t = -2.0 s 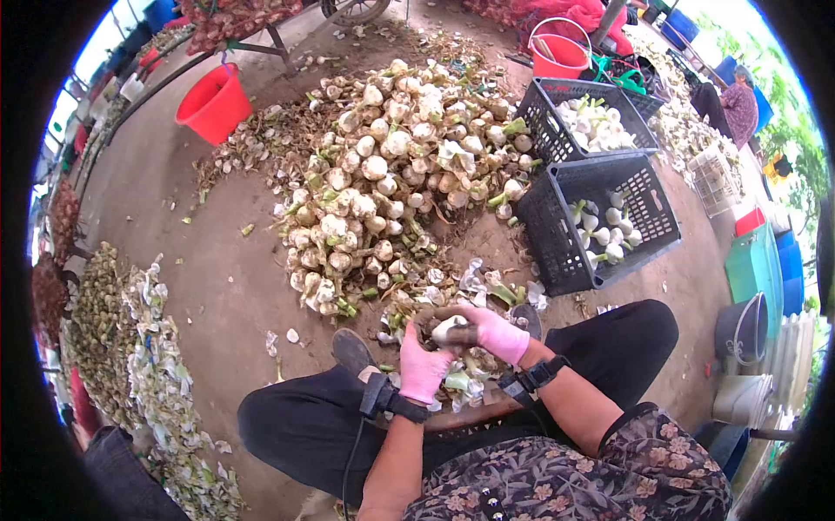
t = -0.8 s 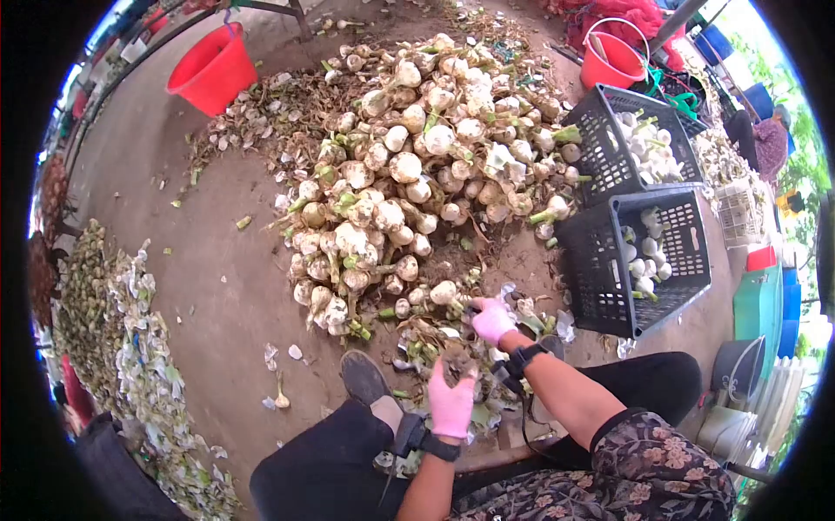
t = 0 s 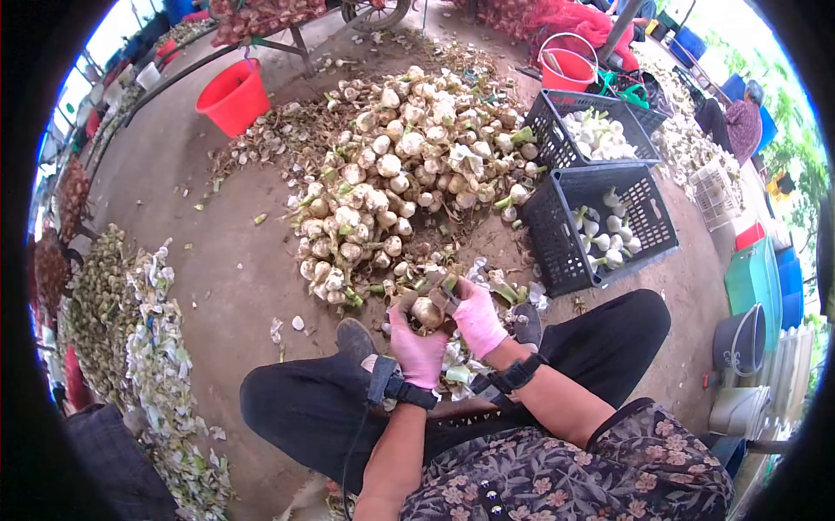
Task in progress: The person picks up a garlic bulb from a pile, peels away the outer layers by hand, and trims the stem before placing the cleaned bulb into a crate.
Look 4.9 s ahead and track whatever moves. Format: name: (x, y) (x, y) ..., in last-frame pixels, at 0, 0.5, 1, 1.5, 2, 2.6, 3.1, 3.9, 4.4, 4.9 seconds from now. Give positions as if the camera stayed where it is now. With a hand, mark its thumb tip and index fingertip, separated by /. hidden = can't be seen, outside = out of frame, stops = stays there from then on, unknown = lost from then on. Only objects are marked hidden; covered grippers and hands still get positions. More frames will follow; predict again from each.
garlic bulb with long green stem: (425, 313) (427, 311) (433, 316) (458, 317) (448, 309) (450, 327) (446, 316) (452, 330) (447, 342) (453, 338)
small knife: (445, 301) (455, 305) (471, 306) (472, 302) (473, 299) (471, 308) (470, 316) (475, 309) hidden hidden
left hand: (451, 318)/(418, 297) (453, 319)/(420, 296) (407, 301)/(424, 299) (462, 333)/(454, 309) (454, 323)/(446, 300) (437, 329)/(453, 312) (455, 321)/(433, 295) (465, 336)/(441, 296) (461, 345)/(439, 316) (470, 345)/(437, 305)
right hand: (433, 294)/(432, 279) (441, 305)/(439, 288) (462, 311)/(454, 293) (470, 278)/(463, 268) (461, 301)/(454, 290) (466, 305)/(456, 298) (470, 318)/(449, 291) (481, 310)/(459, 298) (466, 345)/(461, 337) (495, 301)/(488, 290)

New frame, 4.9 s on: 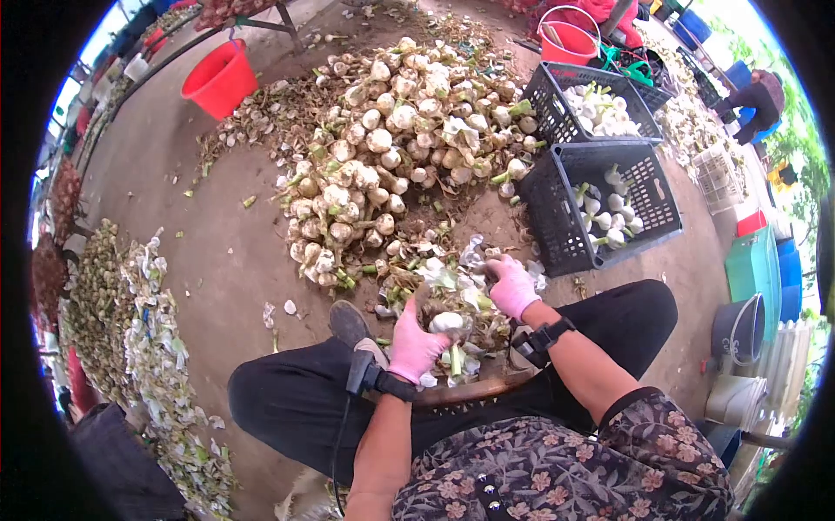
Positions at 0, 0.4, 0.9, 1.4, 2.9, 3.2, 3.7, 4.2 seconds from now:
garlic bulb with long green stem: (446, 324) (475, 278) hidden hidden hidden hidden hidden hidden
left hand: (464, 332)/(430, 289) (437, 303)/(422, 283) (427, 298)/(416, 284) (420, 292)/(411, 280) (431, 315)/(413, 292) (428, 308)/(410, 285) (428, 307)/(411, 293) (436, 319)/(418, 296)
right hand: (492, 283)/(484, 272) (471, 289)/(470, 264) (429, 251)/(418, 241) (422, 272)/(417, 258) (451, 306)/(437, 294) (431, 290)/(429, 283) (444, 294)/(444, 292) (449, 305)/(448, 302)

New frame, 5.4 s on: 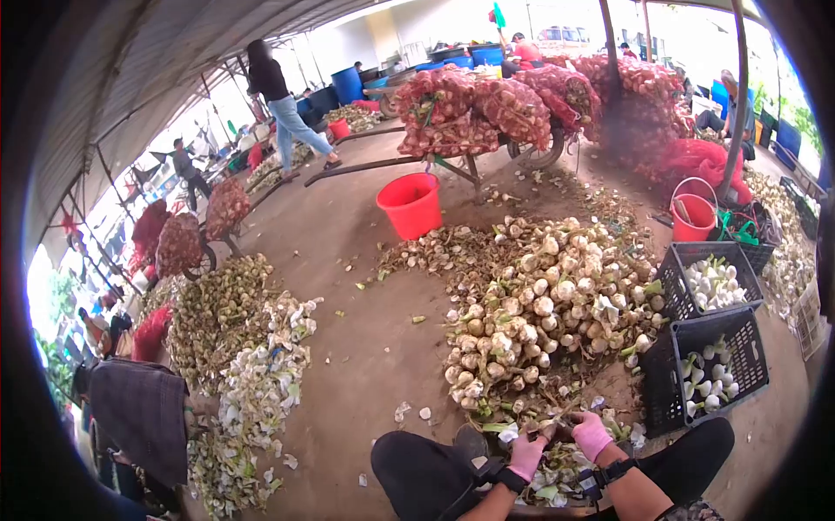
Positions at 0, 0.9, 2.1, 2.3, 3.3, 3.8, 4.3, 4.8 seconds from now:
right hand: (563, 430)/(559, 421) (565, 422)/(565, 420) (561, 421)/(563, 409) (578, 415)/(575, 407) (569, 424)/(569, 416) (566, 424)/(565, 421) stops

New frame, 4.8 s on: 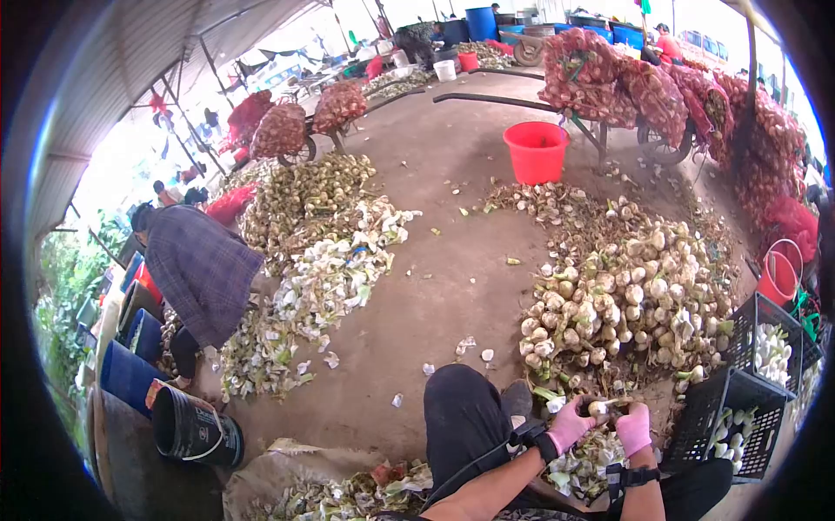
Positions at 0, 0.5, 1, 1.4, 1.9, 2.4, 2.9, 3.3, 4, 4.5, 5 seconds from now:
small garlic bulb with thin stem: (598, 409) (600, 403) (597, 411) (602, 412) (604, 411) (608, 426) (605, 416) (601, 421) hidden hidden hidden
left hand: (606, 418)/(598, 401) (602, 411)/(600, 396) (593, 419)/(592, 399) (599, 423)/(605, 401) (603, 413)/(607, 404) (599, 420)/(611, 415) (605, 428)/(605, 400) (602, 431)/(603, 406) (594, 422)/(590, 416) (595, 401)/(594, 397) (587, 405)/(577, 398)
right hand: (615, 416)/(615, 409) (615, 411)/(613, 403) (616, 414)/(612, 401) (629, 422)/(629, 397) (618, 414)/(618, 405) (622, 419)/(621, 410) (616, 414)/(619, 398) (624, 427)/(621, 408) (705, 362)/(705, 357) (578, 386)/(577, 375) (593, 408)/(590, 386)

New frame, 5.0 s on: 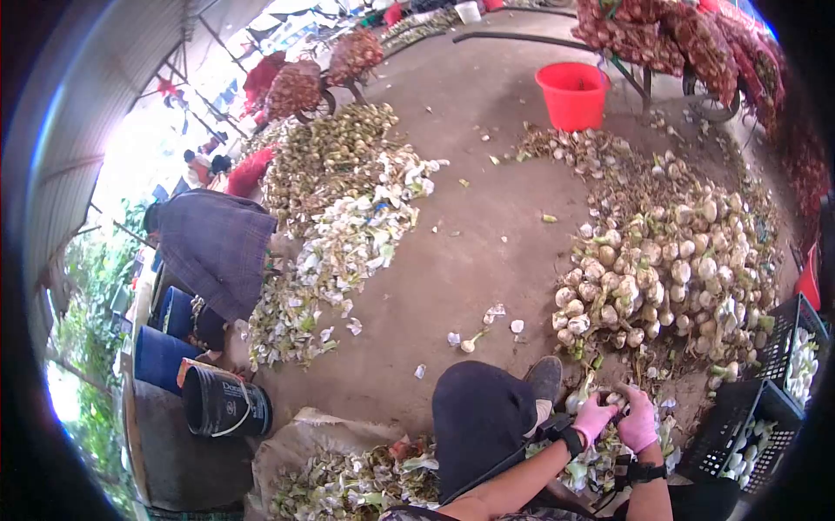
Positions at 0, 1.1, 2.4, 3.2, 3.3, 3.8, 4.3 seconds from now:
small garlic bulb with short stem: (614, 400) (622, 422) (624, 437) (624, 433) (620, 432) (613, 423) (610, 434)
left hand: (615, 404)/(607, 392) (613, 432)/(619, 405) (621, 448)/(631, 425) (618, 434)/(627, 419) (616, 435)/(624, 420) (610, 431)/(615, 411) (609, 432)/(615, 420)
right hand: (621, 412)/(622, 386) (632, 414)/(628, 413) (656, 423)/(661, 406) (642, 443)/(643, 425) (640, 436)/(640, 421) (633, 434)/(632, 417) (627, 429)/(630, 420)

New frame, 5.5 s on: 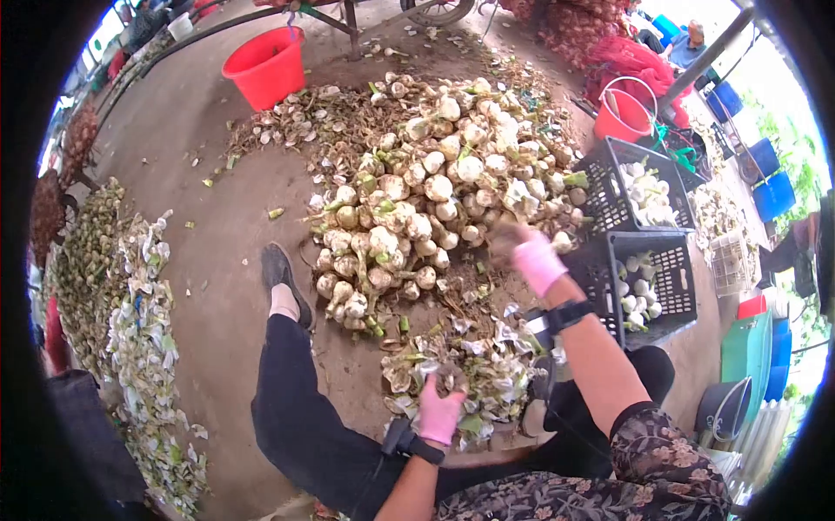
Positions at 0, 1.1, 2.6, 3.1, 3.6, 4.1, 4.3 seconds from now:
large garlic bulb with thick green stem: hidden (450, 380) (441, 385) (466, 387) (480, 391) stops
small knife: hidden hidden (481, 377) (489, 379) (498, 381) (507, 384) (504, 388)
left hand: (464, 387)/(449, 370) (465, 394)/(439, 363) (455, 390)/(432, 369) (476, 411)/(456, 374) (484, 416)/(467, 373) (482, 406)/(472, 372) (476, 400)/(475, 372)
right hand: (501, 248)/(496, 225) (465, 367)/(454, 353) (473, 375)/(469, 361) (499, 351)/(494, 338) (514, 356)/(503, 335) (512, 383)/(499, 375) (510, 385)/(504, 377)

